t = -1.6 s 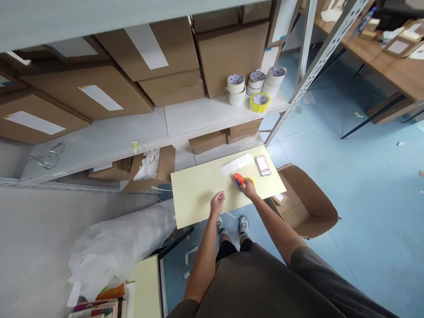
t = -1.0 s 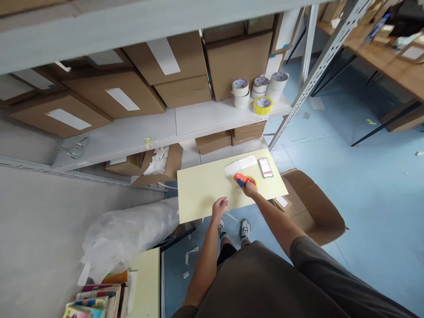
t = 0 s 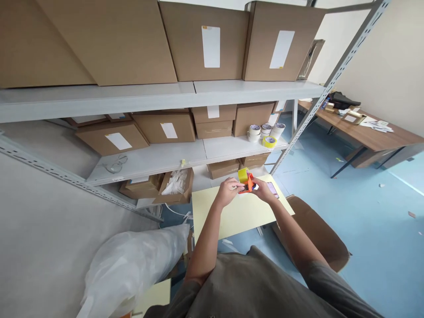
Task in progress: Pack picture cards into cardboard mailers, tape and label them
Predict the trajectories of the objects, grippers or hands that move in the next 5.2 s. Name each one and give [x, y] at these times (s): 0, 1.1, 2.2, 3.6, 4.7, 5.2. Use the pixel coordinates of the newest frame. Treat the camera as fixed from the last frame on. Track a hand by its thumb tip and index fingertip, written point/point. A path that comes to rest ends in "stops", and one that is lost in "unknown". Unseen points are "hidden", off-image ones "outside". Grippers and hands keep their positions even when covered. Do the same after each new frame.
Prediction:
orange and blue tape dispenser: [248, 182] [251, 172] [237, 148] [242, 147] stops
left hand: [245, 186]/[245, 186] [245, 163]/[247, 164] [230, 173]/[224, 162] outside/[153, 306] outside outside
right hand: [246, 189]/[248, 187] [255, 178]/[253, 172] [242, 151]/[240, 144] [189, 261]/[178, 253] outside outside

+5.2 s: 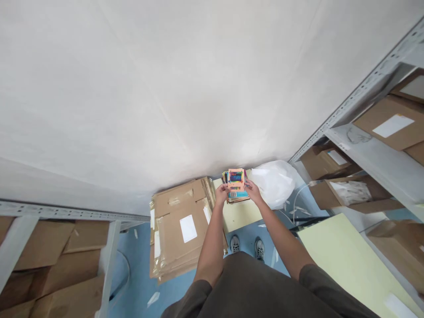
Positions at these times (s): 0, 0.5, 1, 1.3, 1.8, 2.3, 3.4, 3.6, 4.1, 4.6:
orange picture card pack: [236, 180] [291, 199] outside outside outside outside [366, 266] [358, 252] [341, 222] [339, 222]
left hand: [231, 187]/[230, 186] [278, 202]/[276, 193] [392, 283]/[385, 266] outside/[423, 290] outside outside [359, 269]/[350, 259] unknown
right hand: [243, 186]/[244, 179] [295, 208]/[293, 199] outside outside outside outside [371, 280]/[366, 278] unknown

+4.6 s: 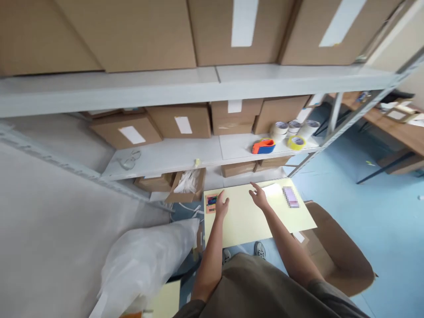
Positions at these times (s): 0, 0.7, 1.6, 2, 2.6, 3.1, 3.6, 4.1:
orange and blue tape dispenser: [264, 147] [262, 146] [273, 180] [279, 194] [286, 213] stops
left hand: [231, 197]/[227, 190] [255, 178]/[251, 170] [246, 193]/[246, 186] [245, 208]/[245, 202] [249, 213]/[245, 206] [181, 293]/[185, 290] [137, 301]/[129, 295] outside
right hand: [250, 191]/[249, 182] [268, 152]/[266, 142] [277, 186]/[275, 183] unknown

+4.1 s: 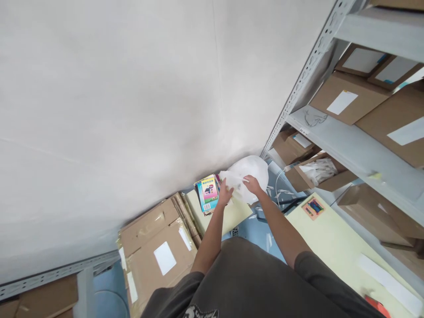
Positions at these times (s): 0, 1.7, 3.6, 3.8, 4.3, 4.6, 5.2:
orange picture card pack: [313, 208] [313, 208] [312, 202] [323, 219] [313, 234] [311, 233] [329, 241]
translucent white wrapping sheet: [233, 181] [328, 249] [328, 249] [328, 249] [328, 249] [329, 248] [338, 249]
right hand: [244, 182]/[241, 181] [354, 274]/[360, 273] [315, 211]/[315, 208] [324, 225]/[319, 226] [317, 242]/[320, 238] [305, 242]/[305, 232] [332, 245]/[327, 246]

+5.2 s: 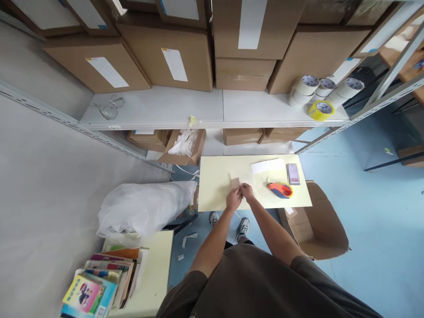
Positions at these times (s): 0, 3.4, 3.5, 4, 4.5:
orange picture card pack: [235, 184] [210, 173] stops
translucent white wrapping sheet: [242, 183] [210, 171] stops
left hand: [241, 193]/[241, 191] [193, 240]/[186, 234] [182, 271]/[174, 266] outside outside
right hand: [238, 185]/[238, 188] [208, 219]/[203, 208] [198, 249]/[190, 236] outside outside

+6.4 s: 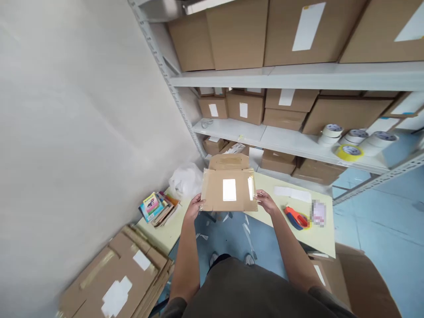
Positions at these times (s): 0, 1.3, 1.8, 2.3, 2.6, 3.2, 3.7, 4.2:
brown cardboard mailer box with white label: [229, 185] [252, 174] [258, 180] [256, 177] [254, 177] [253, 176] [256, 186] [255, 188]
left hand: [206, 201]/[207, 193] [251, 179]/[252, 178] unknown
right hand: [255, 197]/[255, 193] [254, 197]/[257, 188] [270, 200]/[268, 198] [272, 195]/[273, 189] [273, 193]/[278, 187] [277, 182]/[281, 181] [282, 184]/[283, 184] [281, 185]/[282, 189]

